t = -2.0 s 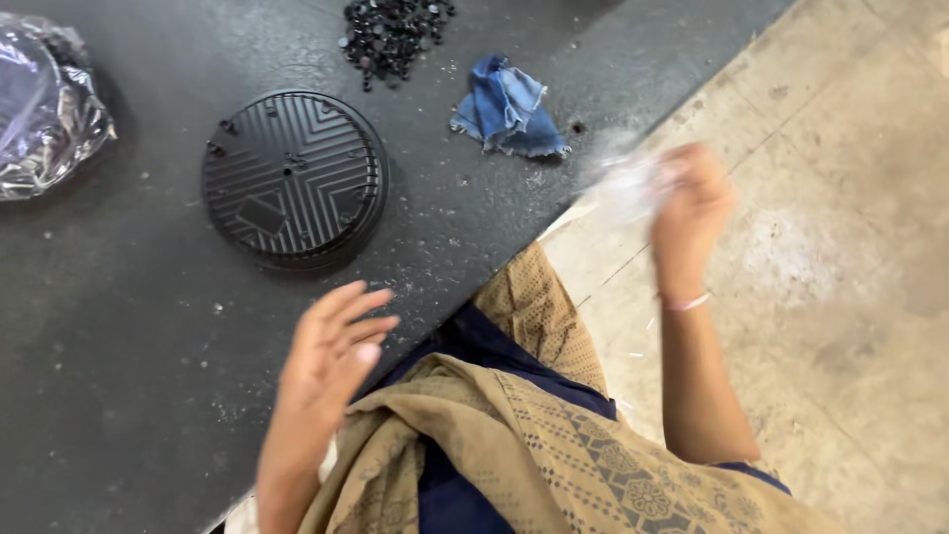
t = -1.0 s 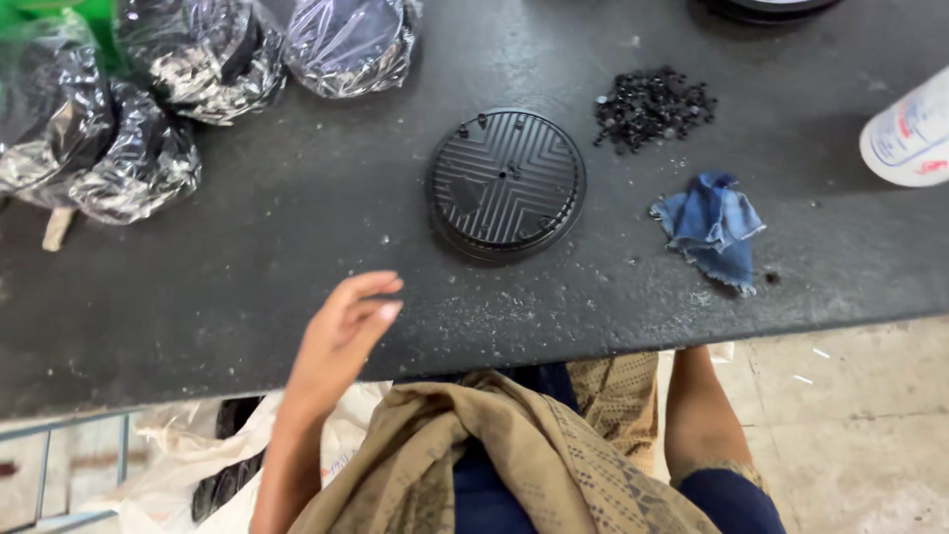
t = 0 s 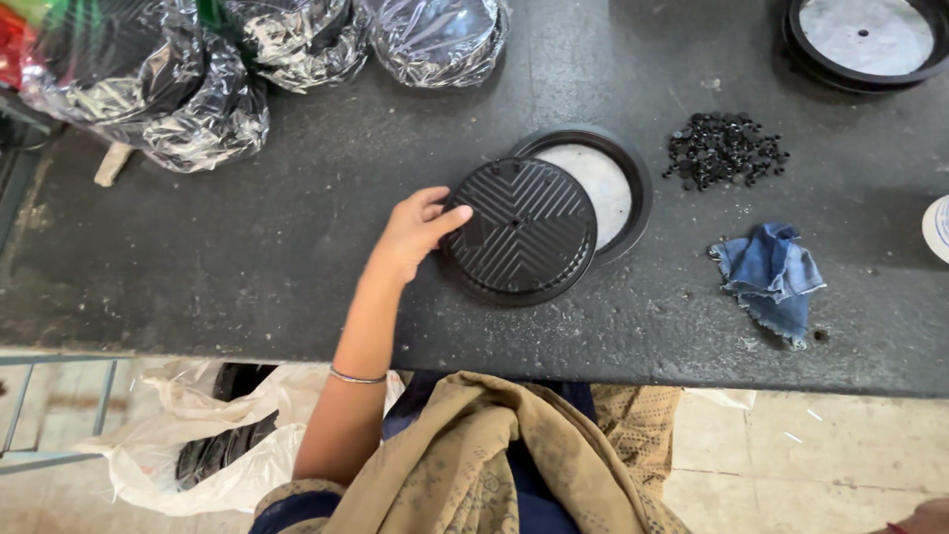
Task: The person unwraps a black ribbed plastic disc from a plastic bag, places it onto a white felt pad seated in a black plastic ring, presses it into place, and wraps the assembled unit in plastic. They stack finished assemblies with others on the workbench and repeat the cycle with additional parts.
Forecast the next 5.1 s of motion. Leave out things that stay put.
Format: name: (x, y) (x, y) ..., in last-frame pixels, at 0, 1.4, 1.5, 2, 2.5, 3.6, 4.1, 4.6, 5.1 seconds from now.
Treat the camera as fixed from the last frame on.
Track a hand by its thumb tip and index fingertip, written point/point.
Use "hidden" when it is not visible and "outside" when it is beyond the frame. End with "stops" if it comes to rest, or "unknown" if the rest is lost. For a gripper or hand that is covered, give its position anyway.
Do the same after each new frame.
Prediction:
black ribbed round housing with pale inner plate: (517, 228) (398, 206) (398, 206) (398, 206) (400, 221) (431, 250) (416, 265) stops
blue denim rag: (770, 279) (770, 279) (770, 279) (770, 279) (770, 279) (546, 301) (517, 305) (511, 307) (511, 291)
left hand: (463, 213)/(447, 192) (370, 293)/(327, 263) (356, 295)/(309, 267) (370, 288)/(354, 255) (426, 296)/(430, 277) (483, 329)/(480, 306) (489, 331)/(482, 297) stops
right hand: outside (699, 295)/(695, 292) (696, 294)/(690, 291) (691, 296)/(685, 295) (814, 287)/(806, 281) (543, 273)/(535, 251) (522, 297)/(500, 266) (518, 296)/(497, 265) (519, 286)/(499, 260)

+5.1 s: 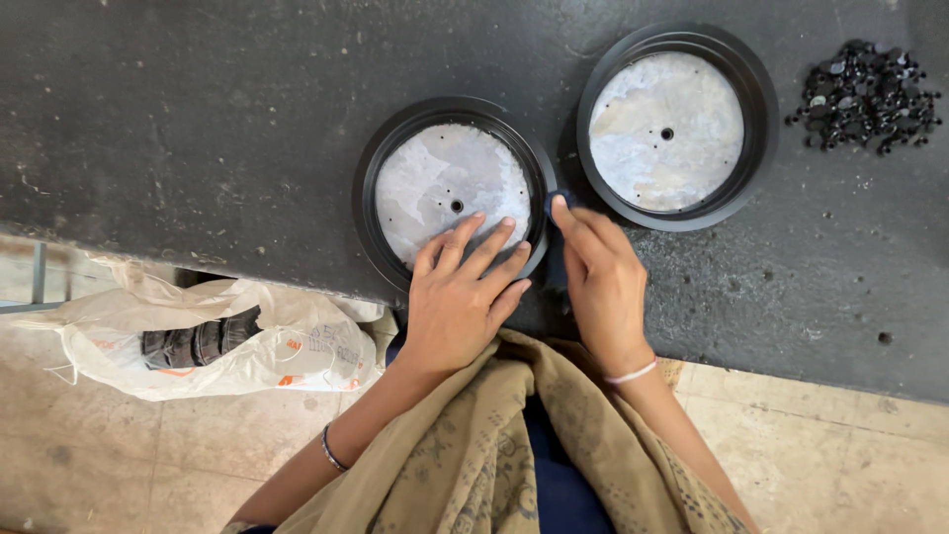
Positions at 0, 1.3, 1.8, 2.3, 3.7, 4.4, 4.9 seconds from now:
black ribbed round housing with pale inner plate: (454, 199) (433, 161) (434, 160) (435, 155) (409, 163) (349, 85) (340, 78)
black ribbed round housing with pale inner plate: (675, 128) (675, 128) (675, 128) (675, 128) (675, 128) (675, 128) (649, 132)
blue denim rag: (556, 240) (574, 254) (538, 215) (538, 224) (528, 189) (567, 323) (601, 348)
left hand: (525, 284)/(524, 248) (466, 253)/(461, 210) (514, 237)/(507, 204) (514, 233)/(508, 202) (478, 247)/(472, 219) (427, 159)/(420, 117) (557, 137)/(552, 69)
right hand: (573, 242)/(557, 208) (583, 235)/(566, 207) (550, 213)/(535, 174) (549, 223)/(532, 183) (523, 159)/(502, 132) (571, 306)/(553, 277) (617, 327)/(605, 296)

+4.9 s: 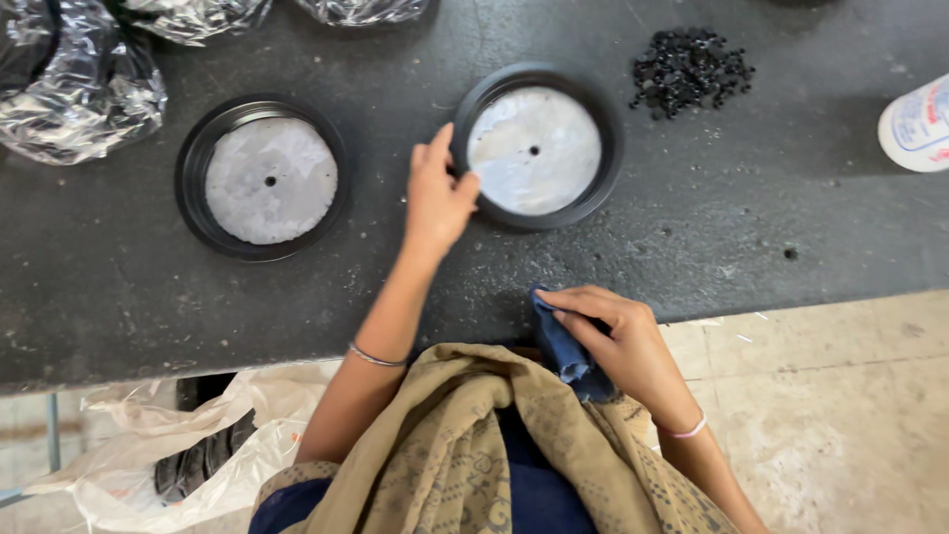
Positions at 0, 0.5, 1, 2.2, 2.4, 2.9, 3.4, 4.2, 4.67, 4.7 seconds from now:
black ribbed round housing with pale inner plate: (537, 147) (487, 196) (487, 195) (485, 200) (474, 201) (479, 125) (502, 158) (515, 153) stops
blue denim rag: (569, 347) (592, 338) (600, 230) (573, 305) (645, 277) (793, 205) stops
left hand: (472, 174)/(450, 122) (390, 138)/(396, 110) (552, 239)/(525, 191) (548, 240)/(522, 192) (543, 273)/(523, 223) (413, 120)/(425, 108) (425, 105)/(426, 111) (456, 101)/(450, 102) stops
right hand: (565, 319)/(545, 294) (591, 307)/(577, 280) (612, 194)/(601, 169) (581, 287)/(559, 263) (662, 251)/(648, 222) (711, 143)/(719, 126) (662, 121)/(668, 108) (517, 143)/(509, 128) stops

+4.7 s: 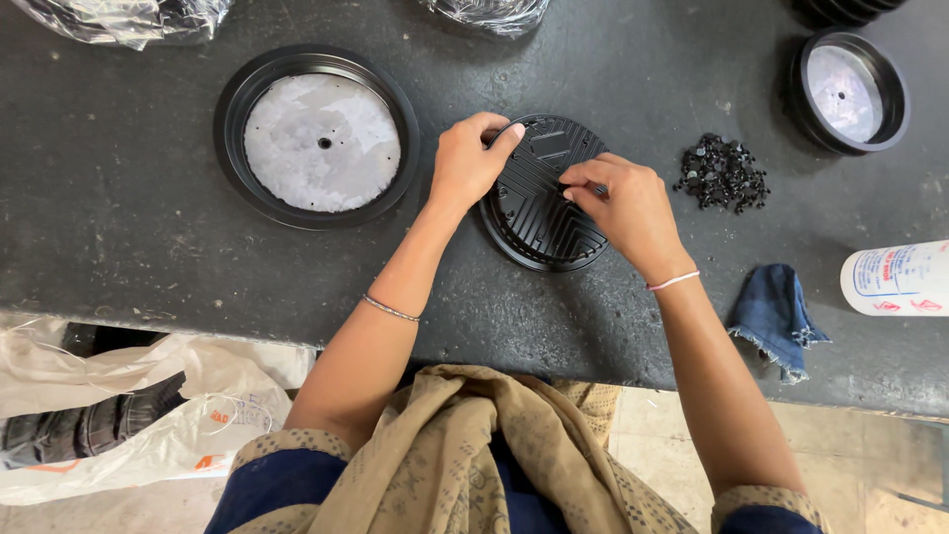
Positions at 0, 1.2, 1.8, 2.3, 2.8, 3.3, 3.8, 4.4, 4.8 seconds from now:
black ribbed round housing with pale inner plate: (319, 138) (319, 138) (319, 138) (319, 138) (319, 138) (319, 138) (319, 138) (319, 138) (497, 150)
black ribbed round housing with pale inner plate: (547, 193) (550, 193) (546, 195) (547, 194) (547, 193) (564, 185) (884, 44) (865, 77) (853, 81)
left hand: (519, 127)/(508, 125) (515, 129)/(505, 126) (511, 134)/(503, 127) (512, 134)/(504, 128) (515, 133)/(504, 126) (514, 132)/(520, 107) (424, 87)/(404, 41) (434, 118)/(398, 57) (562, 193)/(571, 128)
right hand: (569, 191)/(567, 177) (567, 196)/(569, 113) (559, 191)/(550, 93) (563, 197)/(563, 108) (567, 195)/(578, 92) (631, 226)/(615, 213) (844, 104)/(857, 83) (827, 109)/(821, 104) (823, 113)/(819, 114)

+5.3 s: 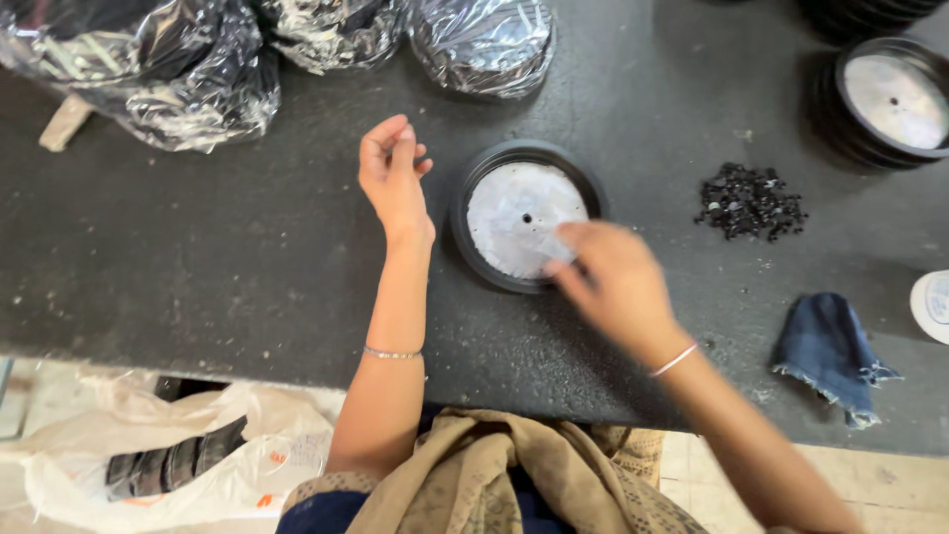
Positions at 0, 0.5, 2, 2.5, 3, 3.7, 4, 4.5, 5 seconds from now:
black ribbed round housing with pale inner plate: (526, 217) (547, 212) (553, 246) stops
small black plug: hidden hidden hidden hidden (696, 262) (687, 254) (569, 239) stops
left hand: (408, 132)/(404, 122) (409, 124)/(438, 120) (513, 184)/(517, 188) (517, 183)/(522, 189) (518, 183)/(523, 189) (526, 185)/(529, 188) (530, 183)/(534, 190) stops
right hand: (558, 265)/(564, 234) (554, 272)/(557, 251) (721, 257)/(729, 225) (708, 251)/(713, 244) (700, 268)/(705, 257) (687, 256)/(694, 245) (581, 246)/(581, 229) (575, 242)/(573, 227) (579, 249)/(571, 233)

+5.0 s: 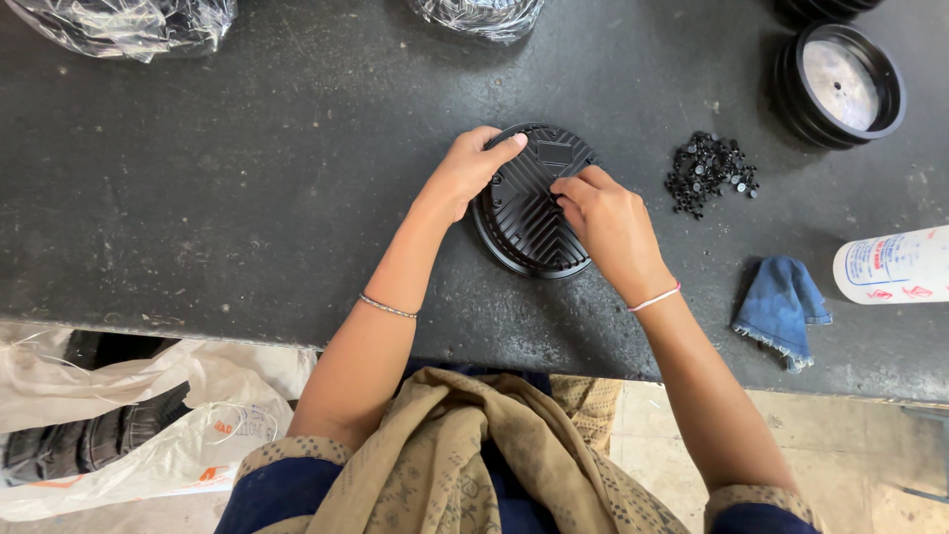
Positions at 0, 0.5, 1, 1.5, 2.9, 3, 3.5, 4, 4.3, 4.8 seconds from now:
black ribbed round housing with pale inner plate: (540, 200) (542, 200) (543, 199) (542, 201) (661, 90) (772, 20) (861, 67) (858, 75) stops
plastic-wrapped black ribbed discs: (477, 16) (477, 16) (477, 16) (477, 16) (477, 16) (477, 16) (477, 16) (477, 16) outside outside
left hand: (521, 137)/(519, 149) (520, 138)/(518, 145) (520, 137)/(518, 149) (504, 111)/(516, 148) (498, 109)/(496, 73) (496, 107)/(493, 77) (511, 120)/(511, 99) (503, 115)/(496, 93) (456, 2)/(408, 10) outside
right hand: (565, 206)/(558, 190) (576, 182)/(587, 119) (562, 203)/(569, 115) (556, 203)/(556, 113) (703, 165)/(715, 172) (772, 116)/(794, 98) (833, 105)/(829, 98) (794, 109)/(804, 89) (673, 124)/(670, 113) (634, 142)/(628, 131)

